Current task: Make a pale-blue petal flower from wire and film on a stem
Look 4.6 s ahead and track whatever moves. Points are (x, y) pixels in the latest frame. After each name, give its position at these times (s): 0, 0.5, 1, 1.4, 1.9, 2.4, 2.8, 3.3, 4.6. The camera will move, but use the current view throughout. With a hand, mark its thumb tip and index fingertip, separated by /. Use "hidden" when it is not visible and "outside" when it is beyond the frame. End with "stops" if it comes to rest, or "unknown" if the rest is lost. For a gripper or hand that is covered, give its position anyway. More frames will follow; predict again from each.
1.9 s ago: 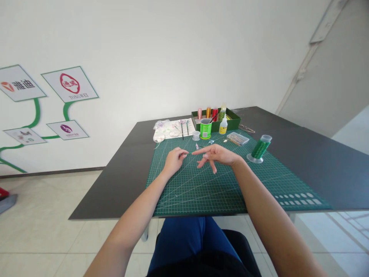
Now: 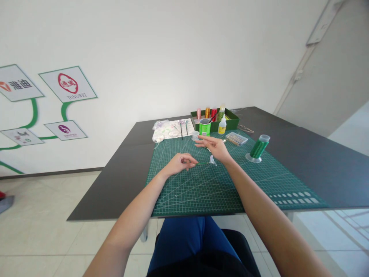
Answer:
pale-blue flower on green stem: (209, 162) (208, 159) (207, 158) (207, 157) (205, 160) (193, 150) (190, 145) (208, 168) (213, 169)
left hand: (198, 166)/(198, 165) (197, 165)/(197, 163) (195, 163)/(196, 161) (196, 163)/(196, 162) (192, 163)/(194, 163) (183, 156)/(186, 155) (180, 154)/(183, 152) (194, 170)/(197, 169) (198, 171)/(204, 163)
right hand: (202, 141)/(196, 137) (203, 141)/(200, 133) (203, 141)/(202, 130) (205, 139)/(207, 126) (206, 138)/(210, 123) (208, 140)/(212, 121) (207, 141)/(210, 122) (211, 138)/(215, 119) (210, 138)/(214, 123)

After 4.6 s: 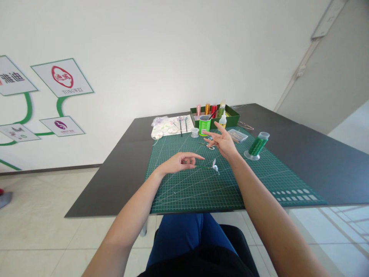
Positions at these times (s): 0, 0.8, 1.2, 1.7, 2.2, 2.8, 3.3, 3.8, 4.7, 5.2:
pale-blue flower on green stem: (212, 166) (196, 151) (199, 150) (202, 148) (201, 145) (190, 133) (180, 129) (175, 127) (181, 128) (190, 135)
left hand: (197, 168)/(203, 160) (183, 156)/(190, 156) (187, 155)/(192, 154) (191, 157)/(194, 153) (189, 156)/(192, 151) (184, 148)/(184, 139) (179, 145)/(180, 138) (175, 143)/(174, 136) (180, 145)/(180, 139) (186, 147)/(186, 142)
right hand: (209, 135)/(214, 120) (205, 138)/(204, 122) (211, 135)/(212, 120) (212, 139)/(213, 125) (210, 141)/(212, 128) (207, 144)/(205, 132) (209, 143)/(207, 137) (216, 136)/(216, 140) (210, 136)/(209, 132) (188, 151)/(184, 141)

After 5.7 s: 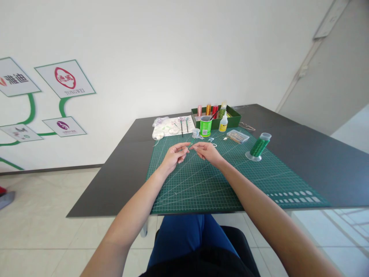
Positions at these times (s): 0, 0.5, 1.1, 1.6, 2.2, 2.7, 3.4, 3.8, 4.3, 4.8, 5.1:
pale-blue flower on green stem: (197, 138) (192, 137) (190, 140) (193, 144) (199, 156) (204, 166) (208, 163) (204, 150) (196, 138) (192, 133) (185, 133)
left hand: (190, 150)/(191, 144) (186, 147)/(186, 143) (181, 149)/(182, 147) (181, 151)/(184, 151) (184, 155)/(188, 156) (192, 160)/(194, 162) (194, 161)/(195, 161) (191, 154)/(191, 153) (187, 148)/(186, 146) (183, 144)/(183, 140) (180, 143)/(179, 139)
right hand: (192, 148)/(191, 151) (189, 153)/(186, 154) (187, 157)/(182, 156) (194, 149)/(189, 151) (207, 143)/(198, 142) (208, 140)/(200, 137) (204, 142)/(197, 141) (200, 146)/(195, 145) (197, 150)/(192, 150) (196, 153)/(191, 154) (196, 156)/(192, 158)

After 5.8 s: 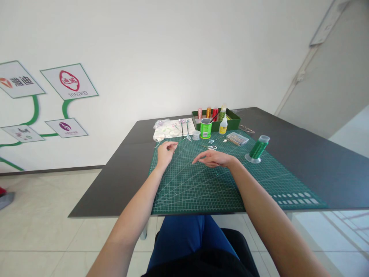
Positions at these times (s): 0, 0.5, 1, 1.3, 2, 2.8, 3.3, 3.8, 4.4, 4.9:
pale-blue flower on green stem: (187, 139) (193, 148) (198, 158) (200, 160) (203, 162) (205, 164) (205, 163) (207, 161) (205, 153) (201, 147)
left hand: (177, 146)/(178, 144) (180, 152)/(184, 151) (185, 156)/(189, 157) (187, 158)/(190, 159) (191, 160)/(193, 161) (191, 162)/(194, 162) (191, 162)/(194, 162) (193, 161)/(194, 161) (192, 156)/(191, 155) (190, 153)/(188, 151)
right hand: (199, 161)/(193, 165) (201, 158)/(193, 160) (204, 153)/(193, 149) (204, 150)/(194, 145) (204, 148)/(195, 143) (203, 149)/(194, 144) (202, 150)/(194, 144) (201, 151)/(194, 146) (201, 154)/(192, 150) (199, 155)/(191, 152)

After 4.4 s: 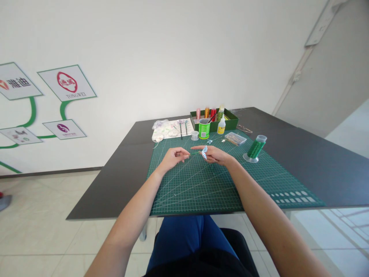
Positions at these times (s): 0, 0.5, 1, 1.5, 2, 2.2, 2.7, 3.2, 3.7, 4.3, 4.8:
pale-blue flower on green stem: (203, 153) (199, 147) (196, 142) (195, 142) (195, 141) (195, 142) (194, 140) (198, 146) (193, 139) (178, 130) (173, 128)
left hand: (191, 157)/(189, 156) (188, 153)/(186, 151) (186, 151)/(186, 149) (185, 151)/(186, 148) (185, 151)/(185, 148) (186, 151)/(185, 149) (185, 150)/(184, 148) (187, 153)/(187, 151) (185, 150)/(184, 148) (176, 144)/(174, 142) (173, 143)/(172, 140)
right hand: (200, 155)/(191, 150) (197, 155)/(190, 152) (197, 156)/(189, 154) (197, 157)/(189, 155) (197, 157)/(189, 156) (197, 157)/(189, 156) (197, 158)/(189, 157) (197, 158)/(189, 157) (197, 158)/(190, 158) (198, 156)/(191, 156) (204, 144)/(197, 144)

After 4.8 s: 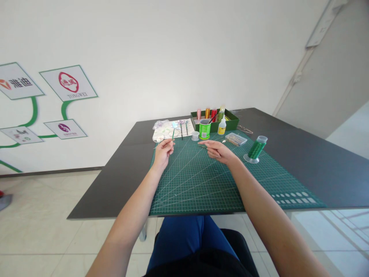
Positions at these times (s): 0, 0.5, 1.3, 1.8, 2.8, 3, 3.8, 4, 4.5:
pale-blue flower on green stem: (174, 129) (174, 128) (166, 126) (162, 125) (148, 122) (149, 121) (153, 113) (157, 110) (150, 73)
left hand: (174, 143)/(173, 140) (174, 143)/(172, 140) (169, 140)/(167, 138) (166, 140)/(163, 137) (155, 135)/(152, 134) (156, 135)/(153, 133) (158, 129)/(156, 128) (160, 127)/(157, 126) (153, 105)/(151, 101)
right hand: (205, 145)/(198, 144) (204, 145)/(198, 144) (211, 140)/(210, 138) (221, 131)/(221, 132) (232, 129)/(229, 128) (231, 129)/(228, 128) (229, 141)/(228, 141) (228, 147)/(227, 148) (226, 155)/(225, 156)

